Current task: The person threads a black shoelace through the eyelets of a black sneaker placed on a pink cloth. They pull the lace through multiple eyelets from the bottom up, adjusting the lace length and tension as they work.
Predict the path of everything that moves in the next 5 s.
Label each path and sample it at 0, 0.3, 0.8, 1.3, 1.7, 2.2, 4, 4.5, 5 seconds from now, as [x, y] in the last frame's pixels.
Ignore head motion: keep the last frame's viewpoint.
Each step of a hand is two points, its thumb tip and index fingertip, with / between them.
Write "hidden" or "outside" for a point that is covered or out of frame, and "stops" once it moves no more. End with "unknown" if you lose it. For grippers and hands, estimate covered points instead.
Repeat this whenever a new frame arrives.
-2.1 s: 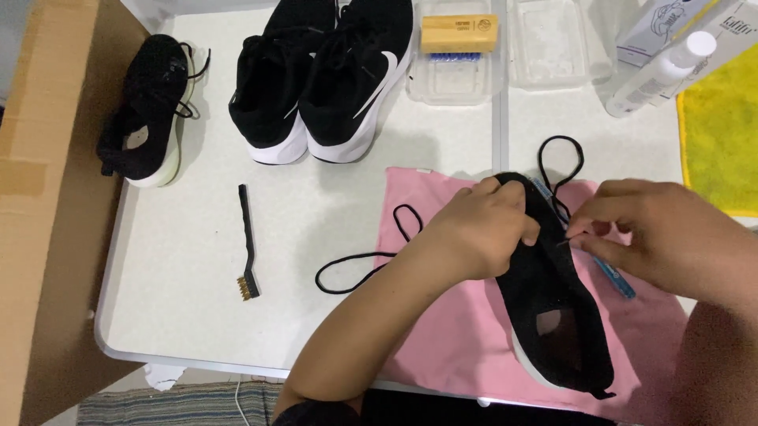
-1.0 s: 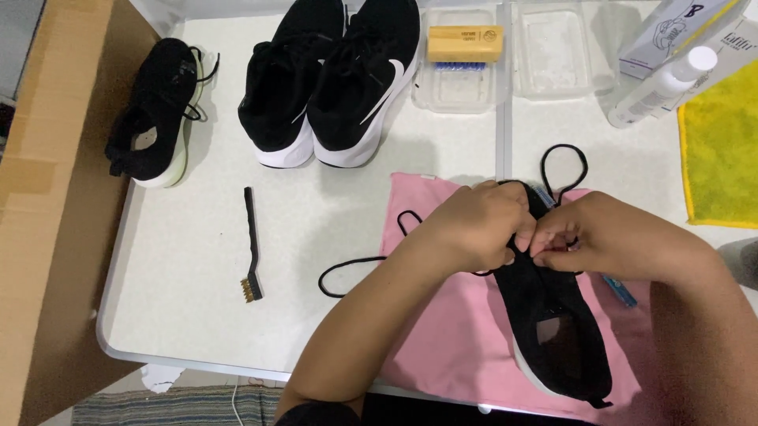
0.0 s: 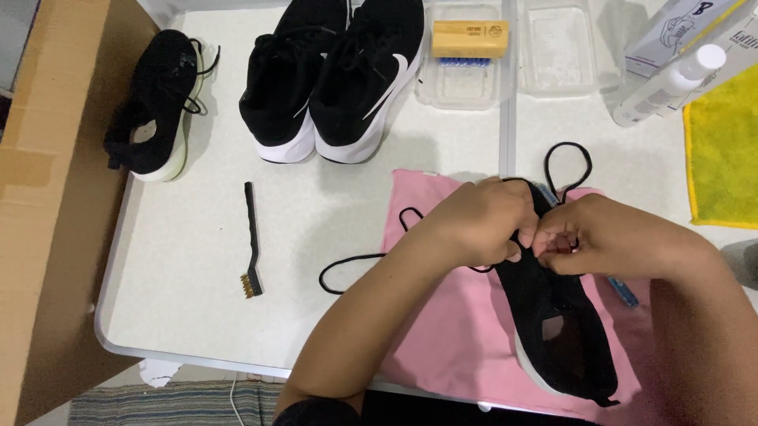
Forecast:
black shoelace: [535, 245] [532, 245] [535, 245] [550, 209] [543, 232] [548, 234] [451, 261] [394, 259] [458, 286]
left hand: [510, 256]/[525, 248] [511, 240]/[523, 250] [511, 240]/[525, 249] [507, 235]/[519, 251] [504, 244]/[514, 251] [509, 247]/[514, 253] [352, 397]/[286, 344] [496, 254]/[492, 264] [466, 242]/[462, 256]
right hand: [548, 262]/[538, 266] [539, 260]/[546, 270] [545, 263]/[540, 266] [548, 263]/[549, 264] [542, 261]/[552, 271] [541, 261]/[545, 267] [546, 260]/[551, 216] [554, 248]/[555, 245] [554, 249]/[549, 241]

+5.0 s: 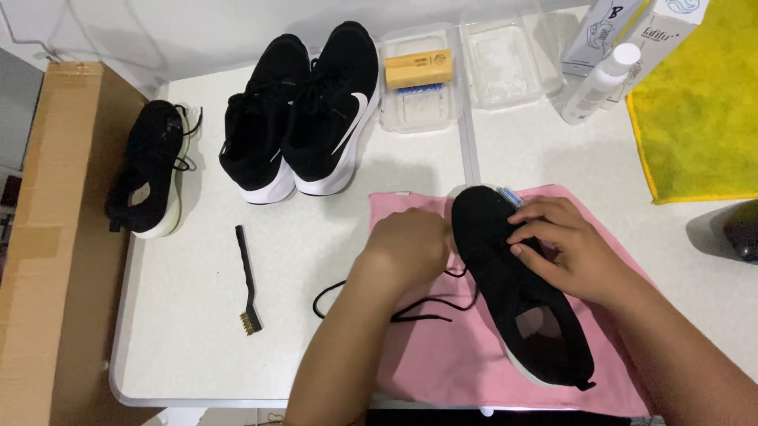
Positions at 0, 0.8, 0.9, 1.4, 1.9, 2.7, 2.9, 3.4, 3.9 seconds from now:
black shoelace: [434, 296] [370, 246] [363, 258] [353, 283] [361, 300] [436, 276] [409, 239] [530, 236] [520, 233]
left hand: [430, 254]/[427, 267] [188, 248]/[212, 256] [120, 272]/[145, 275] outside/[25, 315] [16, 367]/[14, 376] [451, 231]/[480, 209] [531, 252]/[542, 248] [499, 239]/[506, 212] [507, 230]/[499, 241]
right hand: [515, 248]/[509, 241] [516, 245]/[512, 240] [517, 246]/[512, 241] [514, 244]/[509, 239] [511, 244]/[509, 238] [534, 235]/[532, 219] [546, 244]/[536, 251] [540, 239]/[531, 240] [527, 292]/[518, 229]

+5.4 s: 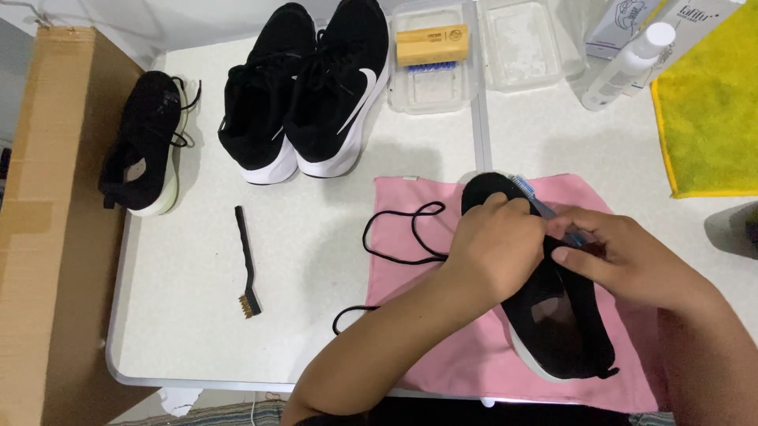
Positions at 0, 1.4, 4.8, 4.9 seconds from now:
black sneaker with white sole: [545, 284] [542, 284] [520, 286] [520, 286]
black shoelace: [426, 248] [617, 241] [608, 207] [620, 195]
left hand: [525, 244]/[521, 255] [504, 215]/[524, 214] [520, 192]/[527, 187] [601, 258]/[588, 232]
right hand: [556, 254]/[537, 228] [697, 185]/[695, 177] outside/[757, 211] [741, 252]/[745, 201]

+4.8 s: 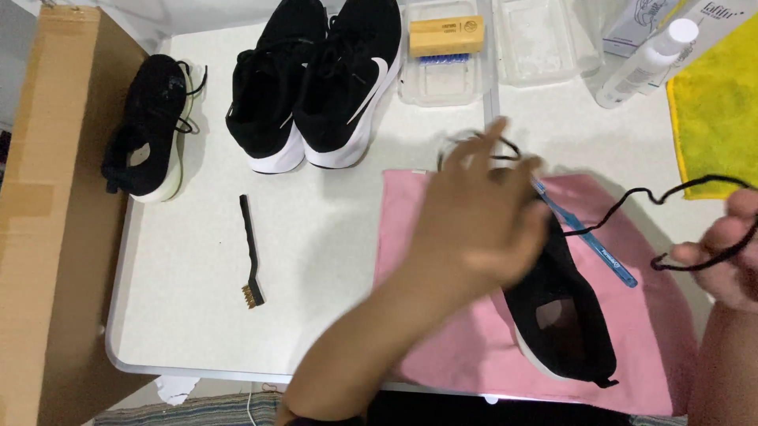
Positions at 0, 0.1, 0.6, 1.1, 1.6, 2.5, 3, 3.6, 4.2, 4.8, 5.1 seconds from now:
black sneaker with white sole: [550, 284] [550, 284] [550, 284] [550, 284] [550, 284] [539, 287] [536, 285] stops
black shoelace: [616, 207] [629, 195] [617, 205] [580, 218] [558, 216] [546, 213] stops
left hand: [535, 187]/[541, 182] [616, 256]/[601, 230] [644, 333]/[676, 275] [571, 213]/[600, 165] [518, 237]/[544, 234] [510, 263]/[520, 256] [497, 252]/[515, 250] [503, 253]/[516, 251] [505, 252]/[516, 248] [510, 264]/[515, 247] [510, 261]/[516, 250]
right hand: outside [750, 255]/[757, 204] [711, 229]/[723, 187] [598, 260]/[598, 251] [584, 249]/[577, 220] [560, 236]/[557, 231] [536, 256]/[525, 248] [535, 258]/[526, 255] stops

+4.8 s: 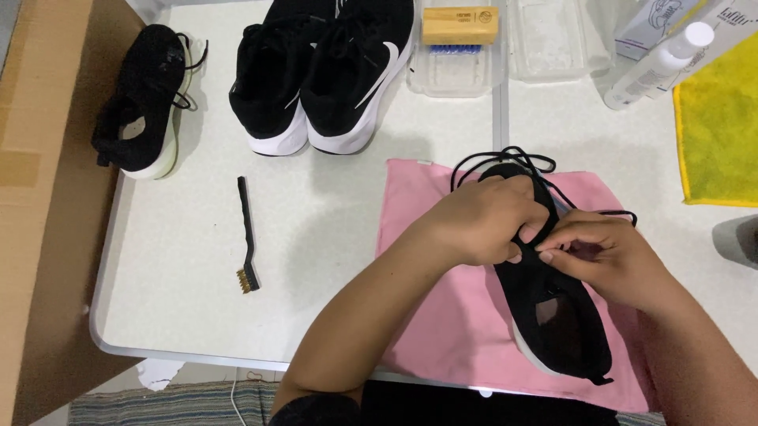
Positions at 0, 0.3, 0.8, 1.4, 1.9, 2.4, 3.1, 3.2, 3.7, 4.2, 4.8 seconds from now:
left hand: [515, 257]/[522, 240] [515, 253]/[522, 243] [517, 246]/[528, 249] [509, 252]/[516, 250] [507, 246]/[516, 240] [513, 257]/[505, 249] [512, 251]/[519, 253] [513, 252]/[520, 252] [514, 248]/[515, 248] [517, 252]/[522, 246] [506, 248]/[514, 252]

